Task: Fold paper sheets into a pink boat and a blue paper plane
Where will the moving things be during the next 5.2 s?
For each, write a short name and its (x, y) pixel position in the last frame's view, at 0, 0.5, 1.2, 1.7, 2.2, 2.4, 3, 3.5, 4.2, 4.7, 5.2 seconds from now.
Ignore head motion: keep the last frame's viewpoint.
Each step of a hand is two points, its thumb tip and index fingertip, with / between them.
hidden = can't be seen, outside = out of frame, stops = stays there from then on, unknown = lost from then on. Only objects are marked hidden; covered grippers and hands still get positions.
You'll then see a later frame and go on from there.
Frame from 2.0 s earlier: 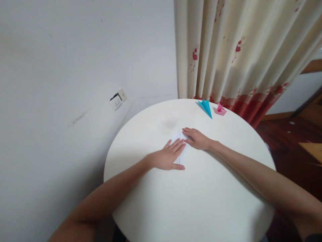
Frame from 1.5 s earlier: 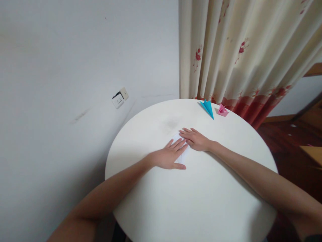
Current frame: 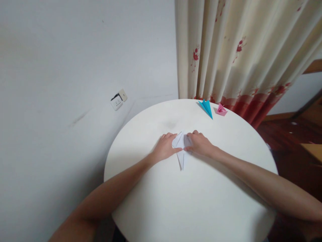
left hand: (181, 149)/(178, 135) (178, 148)/(177, 146) (173, 144)/(177, 141) (179, 148)/(181, 137) (175, 143)/(177, 134) (169, 136)/(170, 129) (176, 152)/(181, 141) (175, 155)/(181, 140) (176, 151)/(180, 146) (180, 150)/(187, 148) (181, 152)/(187, 147)
right hand: (186, 149)/(187, 139) (185, 147)/(186, 141) (188, 142)/(180, 143) (185, 144)/(179, 137) (186, 150)/(176, 143) (186, 151)/(176, 144) (186, 145)/(180, 138) (187, 146)/(181, 139) (187, 141)/(186, 136) (186, 142)/(185, 136) (190, 141)/(185, 135)

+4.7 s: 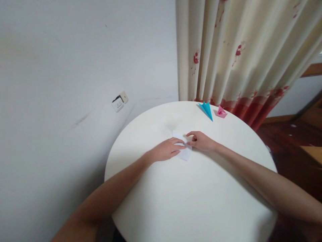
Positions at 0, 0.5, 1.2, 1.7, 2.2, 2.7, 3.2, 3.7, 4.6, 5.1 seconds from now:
white folded paper: (182, 147) (182, 149) (180, 151) (181, 150) (179, 150) (178, 152) (178, 152) (178, 153) (182, 155) (181, 154)
left hand: (181, 152)/(187, 149) (182, 154)/(188, 148) (179, 148)/(186, 146) (179, 151)/(185, 143) (176, 160)/(184, 146) (169, 163)/(179, 150) (166, 162)/(178, 150) (178, 162)/(185, 142) (182, 161)/(191, 168) (182, 175)/(194, 167)
right hand: (187, 143)/(186, 138) (190, 142)/(186, 136) (184, 149)/(186, 148) (192, 162)/(186, 146) (185, 152)/(184, 143) (185, 154)/(179, 148) (185, 154)/(180, 151) (183, 151)/(180, 143) (191, 156)/(187, 149) (191, 156)/(188, 149)

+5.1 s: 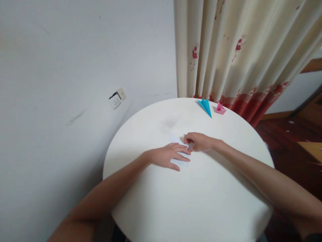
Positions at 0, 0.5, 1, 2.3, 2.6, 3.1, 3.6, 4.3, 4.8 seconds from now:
left hand: (180, 171)/(192, 163) (161, 155)/(176, 154) (164, 158)/(174, 155) (171, 156)/(176, 153) (178, 151)/(178, 149) (180, 151)/(181, 140) (178, 144)/(181, 137) (176, 141)/(177, 140) (172, 159)/(171, 153)
right hand: (189, 152)/(186, 145) (189, 151)/(181, 149) (189, 151)/(181, 154) (183, 161)/(176, 155) (184, 161)/(178, 154) (181, 163)/(185, 153) (183, 166)/(185, 153) (184, 167)/(186, 154) (184, 154)/(187, 152)

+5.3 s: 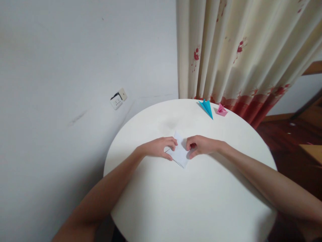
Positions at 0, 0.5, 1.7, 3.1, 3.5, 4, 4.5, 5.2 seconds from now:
white folded paper: (179, 151) (180, 151) (181, 150) (179, 145) (179, 144) (178, 145) (177, 148) (177, 150)
left hand: (172, 162)/(174, 153) (172, 158)/(173, 153) (174, 156)/(181, 151) (172, 140)/(170, 145) (172, 138)/(169, 143) (175, 135)/(172, 137) (174, 136)/(170, 136) (176, 136)/(175, 130)
right hand: (190, 160)/(189, 153) (191, 160)/(188, 153) (190, 161)/(188, 152) (186, 142)/(187, 144) (186, 137)/(192, 143) (184, 137)/(192, 145) (184, 135)/(186, 144) (180, 143)/(184, 145)

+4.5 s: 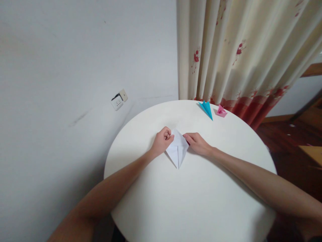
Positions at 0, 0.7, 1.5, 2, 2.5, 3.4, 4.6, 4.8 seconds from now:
white folded paper: (177, 148) (176, 150) (177, 151) (174, 152) (174, 152) (176, 151) (173, 152) (173, 153)
left hand: (174, 136)/(170, 136) (176, 136)/(175, 131) (179, 140)/(178, 129) (179, 144)/(179, 139) (180, 142)/(177, 142) (176, 139)/(175, 139) (173, 144)/(178, 139) (172, 144)/(178, 138)
right hand: (184, 136)/(186, 145) (180, 144)/(184, 145) (181, 141)/(185, 147) (180, 143)/(184, 149) (181, 144)/(187, 150) (182, 138)/(185, 148) (180, 151)/(176, 148) (178, 152)/(172, 148)

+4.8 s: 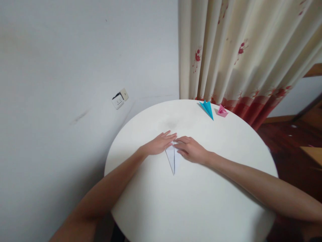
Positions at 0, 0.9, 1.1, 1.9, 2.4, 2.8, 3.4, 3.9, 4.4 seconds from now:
white folded paper: (173, 153) (174, 152) (174, 152) (177, 146) (180, 144) (176, 145) (176, 144) (177, 144) (179, 146)
left hand: (172, 144)/(178, 138) (173, 144)/(181, 138) (174, 145)/(181, 138) (176, 143)/(181, 135) (181, 149)/(184, 139) (172, 142)/(171, 132) (172, 136)/(176, 130) (178, 149)/(182, 140) (179, 150)/(180, 145)
right hand: (178, 152)/(173, 148) (175, 173)/(170, 151) (174, 186)/(167, 157) (182, 150)/(182, 157) (181, 145)/(180, 134) (181, 147)/(179, 136) stops

